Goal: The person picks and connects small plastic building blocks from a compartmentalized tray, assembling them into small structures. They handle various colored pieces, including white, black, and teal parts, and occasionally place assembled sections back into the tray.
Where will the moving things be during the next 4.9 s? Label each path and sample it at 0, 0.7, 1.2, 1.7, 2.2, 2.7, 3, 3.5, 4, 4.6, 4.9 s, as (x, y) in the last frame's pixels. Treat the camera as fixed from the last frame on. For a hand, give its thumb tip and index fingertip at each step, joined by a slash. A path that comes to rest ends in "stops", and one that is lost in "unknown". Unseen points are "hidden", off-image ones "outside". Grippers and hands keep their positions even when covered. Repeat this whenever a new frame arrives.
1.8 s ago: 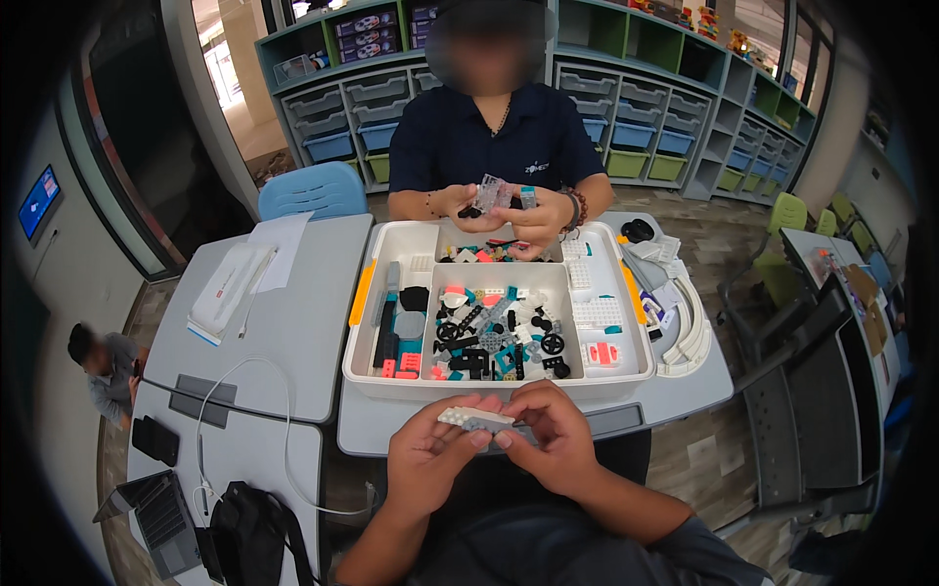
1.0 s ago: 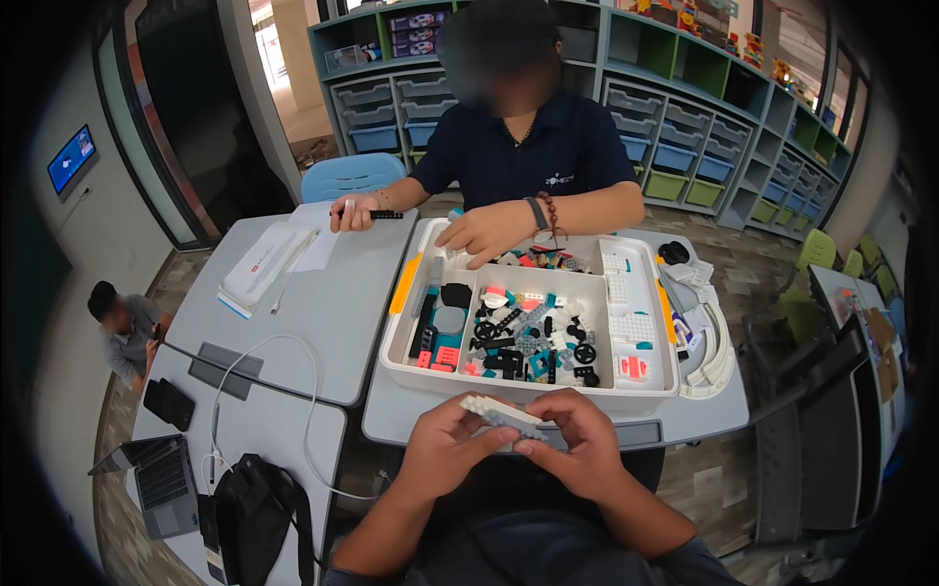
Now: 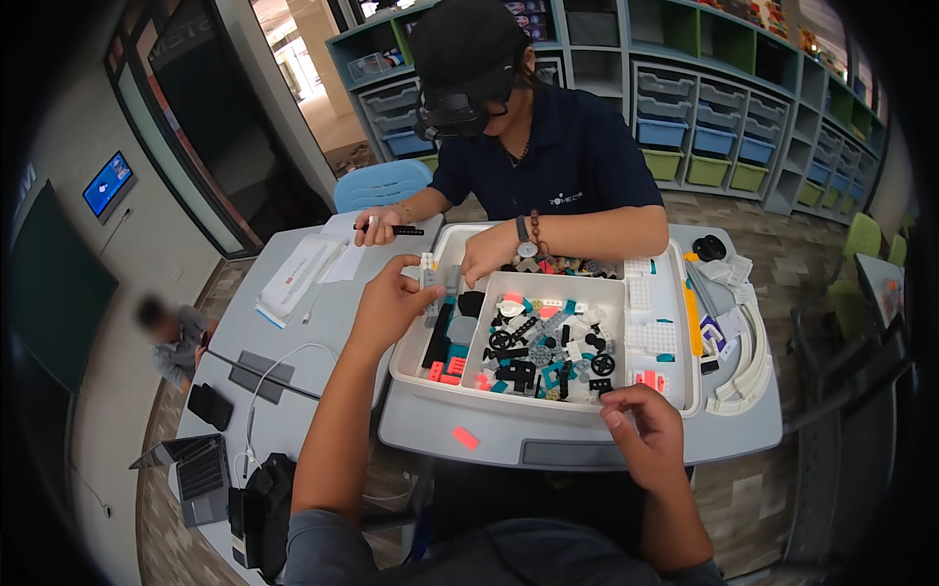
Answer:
long white and grey brick plate: (428, 286) (436, 281) hidden hidden hidden hidden hidden (476, 295) (533, 306) (543, 320) (542, 322)
left hand: (441, 290)/(422, 274) (437, 280)/(429, 267) (474, 272)/(464, 271) (467, 260)/(460, 259) (467, 264)/(460, 261) (469, 274)/(453, 275) (474, 276)/(453, 276) (454, 302)/(458, 305) (504, 337)/(506, 328) (447, 290)/(447, 261) (438, 294)/(441, 267)

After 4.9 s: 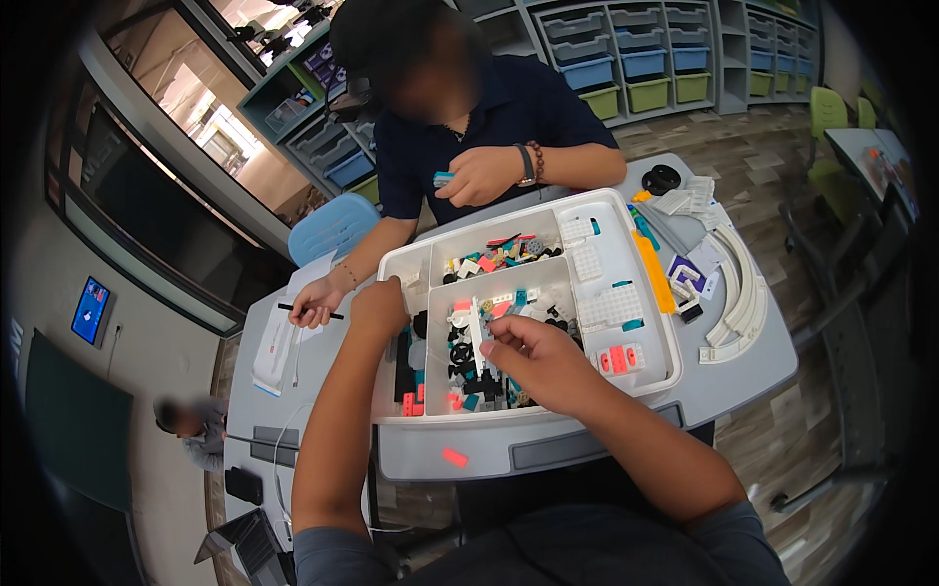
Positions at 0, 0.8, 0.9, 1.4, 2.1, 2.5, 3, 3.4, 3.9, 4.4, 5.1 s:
long white and grey brick plate: (477, 334) (489, 335) (491, 337) (479, 352) (471, 348) (470, 344) (374, 333) (422, 380) stops
short white and grey brick: hidden (471, 344) (473, 348) (443, 367) (444, 375) (447, 372) (355, 334) (400, 376) (405, 381) (403, 389) (403, 389)
small coral pink brick: (455, 459) (455, 459) (455, 459) (455, 459) (455, 459) (455, 459) (455, 459) (455, 459) (455, 459) (463, 455) (385, 364)
left hand: (398, 321)/(393, 294) (467, 370)/(453, 332) (465, 364)/(459, 341) (472, 377)/(451, 345) (479, 381)/(467, 353) (480, 378)/(473, 354) (373, 344)/(361, 321) (402, 380)/(400, 360) (406, 387)/(399, 367) (446, 466)/(452, 451) (389, 373)/(381, 357)
right hand: (485, 346)/(484, 345) (500, 340)/(487, 332) (501, 345)/(490, 334) (497, 353)/(486, 340) (490, 364)/(494, 344) (491, 364)/(495, 349) (545, 325)/(542, 300) (537, 335)/(533, 327) (542, 335)/(537, 330) outside outside

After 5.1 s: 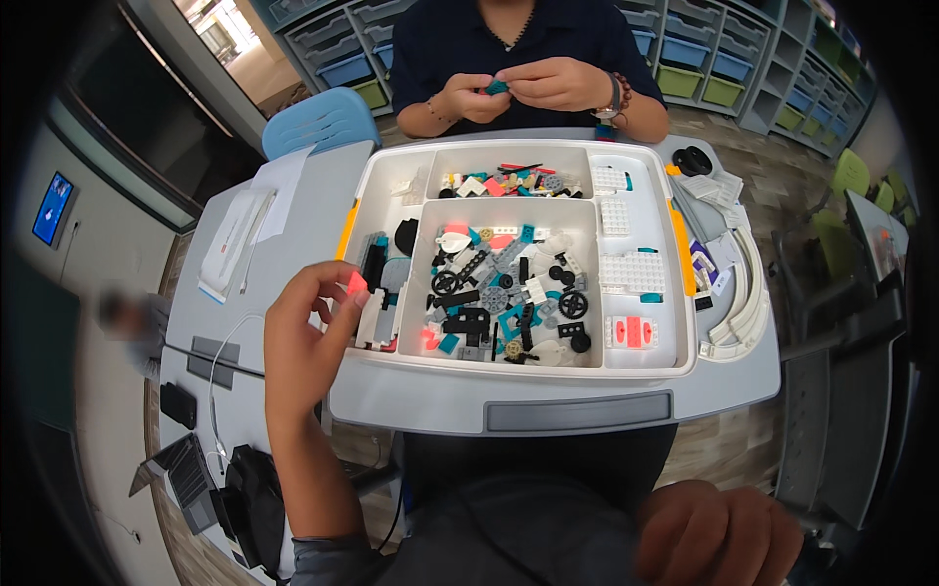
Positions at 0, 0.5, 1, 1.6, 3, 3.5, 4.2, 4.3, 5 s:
small coral pink brick: (357, 284) (398, 261) (400, 263) (392, 262) (403, 217) stops
left hand: (362, 296)/(355, 274) (400, 267)/(402, 251) (401, 267)/(406, 255) (393, 275)/(396, 248) (392, 467)/(389, 439) (529, 439)/(520, 424) (533, 440)/(533, 430) (536, 436)/(537, 424) (508, 426)/(495, 416)
right hand: outside (779, 441)/(773, 443) (694, 384)/(689, 377) (650, 368)/(650, 358) (720, 354)/(719, 346) (663, 368)/(651, 354) (637, 443)/(641, 421) (628, 446)/(632, 423) (638, 465)/(648, 454)

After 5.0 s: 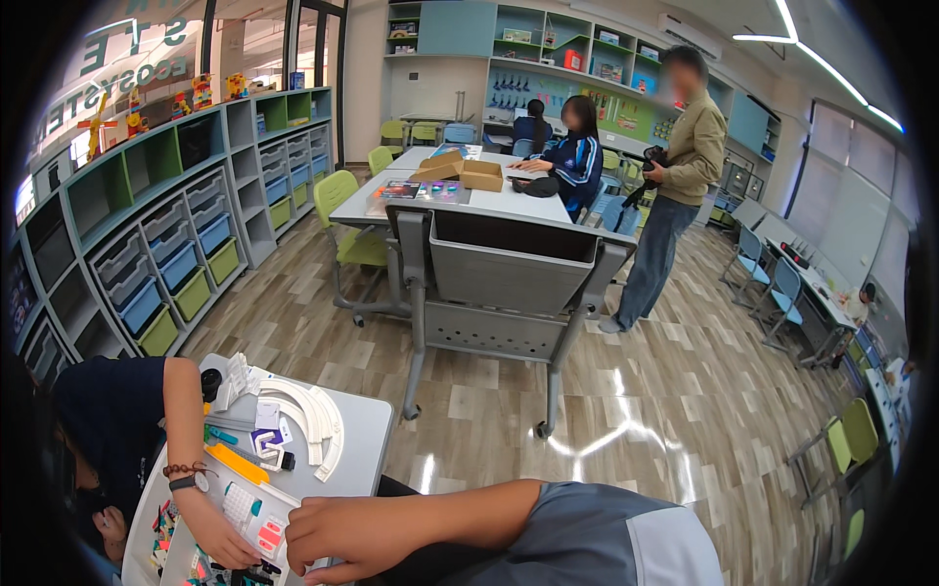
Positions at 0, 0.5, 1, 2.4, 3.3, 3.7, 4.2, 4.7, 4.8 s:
white curved track piece: (326, 410) (326, 410) (326, 410) (326, 410) (323, 420) (324, 413) (342, 462) outside outside
white curved track piece: hidden hidden hidden hidden (285, 432) (285, 432) (285, 432) (285, 432) (307, 420)
right hand: (322, 585)/(323, 575) (322, 585)/(315, 573) (343, 568)/(321, 555) (291, 532)/(270, 522) (302, 418)/(317, 390) (308, 410)/(322, 394) (302, 443)/(306, 437) (306, 404)/(312, 394) (313, 408)/(318, 389)

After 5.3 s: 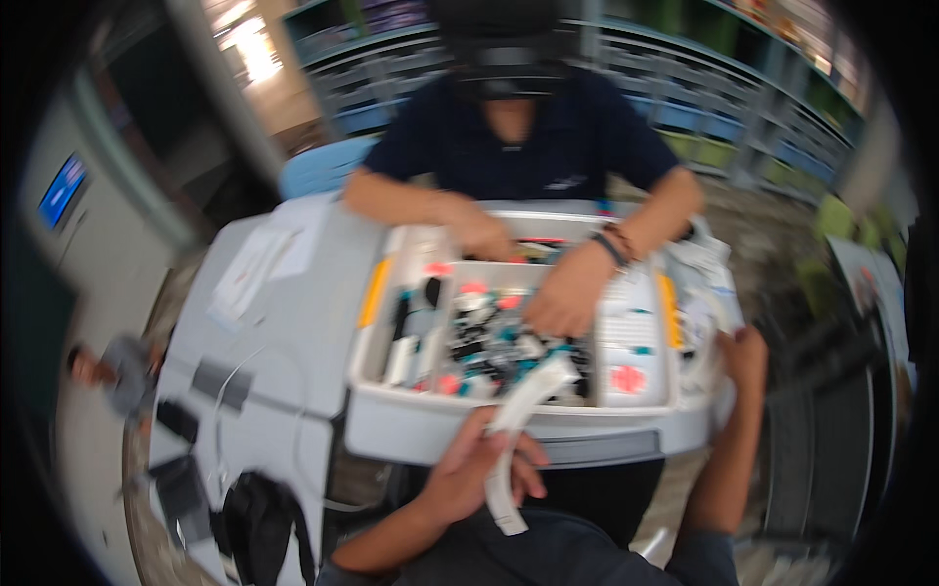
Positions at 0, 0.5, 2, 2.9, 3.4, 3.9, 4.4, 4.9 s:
white curved track piece: (506, 428) (424, 446) (456, 458) (476, 439) (471, 426) (506, 440) (483, 465) (511, 470)
white curved track piece: (725, 384) (802, 343) (451, 433) (486, 426) (471, 411) (511, 434) hidden hidden
white curved track piece: hidden hidden (698, 328) (485, 402) (467, 396) (503, 423) hidden hidden
white curved track piece: (716, 351) (716, 351) (716, 351) (716, 351) (717, 400) (740, 458) (510, 460) (536, 461)
left hand: (501, 433)/(520, 410) (427, 435)/(475, 402) (457, 430)/(461, 413) (485, 436)/(486, 402) (456, 413)/(477, 404) (502, 426)/(519, 418) (475, 441)/(508, 421) (514, 447)/(548, 428)
right hand: (722, 336)/(736, 339) (811, 331)/(801, 325) (695, 338)/(709, 342) (506, 474)/(512, 438) (710, 435)/(719, 396) (734, 444)/(740, 433) (524, 469)/(503, 450) (536, 502)/(539, 471)

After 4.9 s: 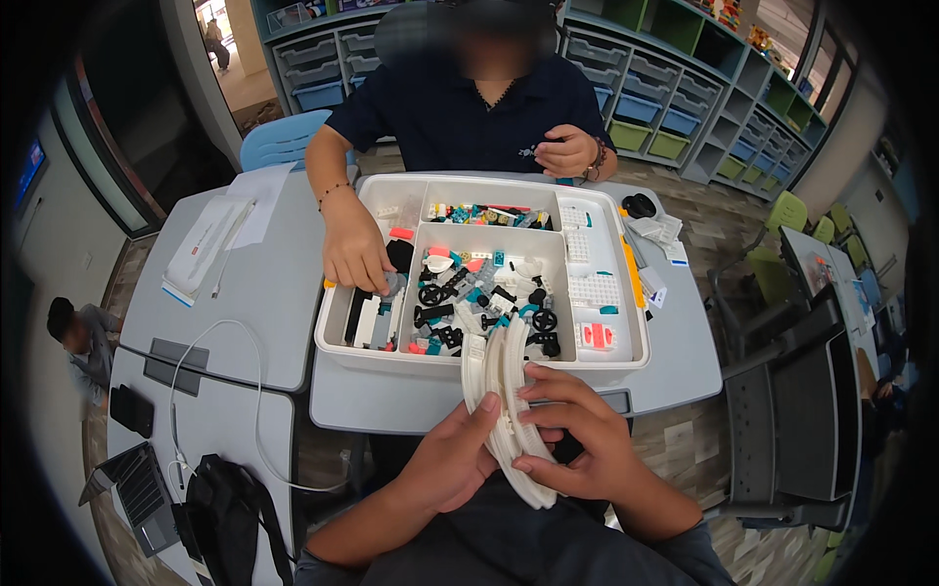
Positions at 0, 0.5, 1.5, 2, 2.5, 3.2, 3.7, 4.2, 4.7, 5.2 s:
white curved track piece: (499, 418) (482, 390) (488, 414) (478, 420) (474, 407) (459, 410) (497, 402) (553, 459) (530, 480) (343, 314)
white curved track piece: (518, 413) (505, 382) hidden hidden hidden hidden hidden hidden hidden hidden
left hand: (495, 398)/(525, 382) (495, 405)/(494, 352) (466, 435)/(539, 387) (507, 446)/(540, 401) (499, 417)/(524, 382) (486, 411)/(517, 399) (488, 424)/(528, 381) (533, 504)/(530, 452) (505, 512)/(504, 456) (348, 382)/(327, 363)
right hand: (523, 455)/(525, 420) (517, 456)/(534, 418) (548, 475)/(554, 437) (532, 481)/(534, 432) (533, 458)/(531, 410) (512, 465)/(519, 418) (549, 448)/(552, 394) (587, 475)/(569, 433) (575, 487)/(543, 447) (640, 367)/(644, 325)

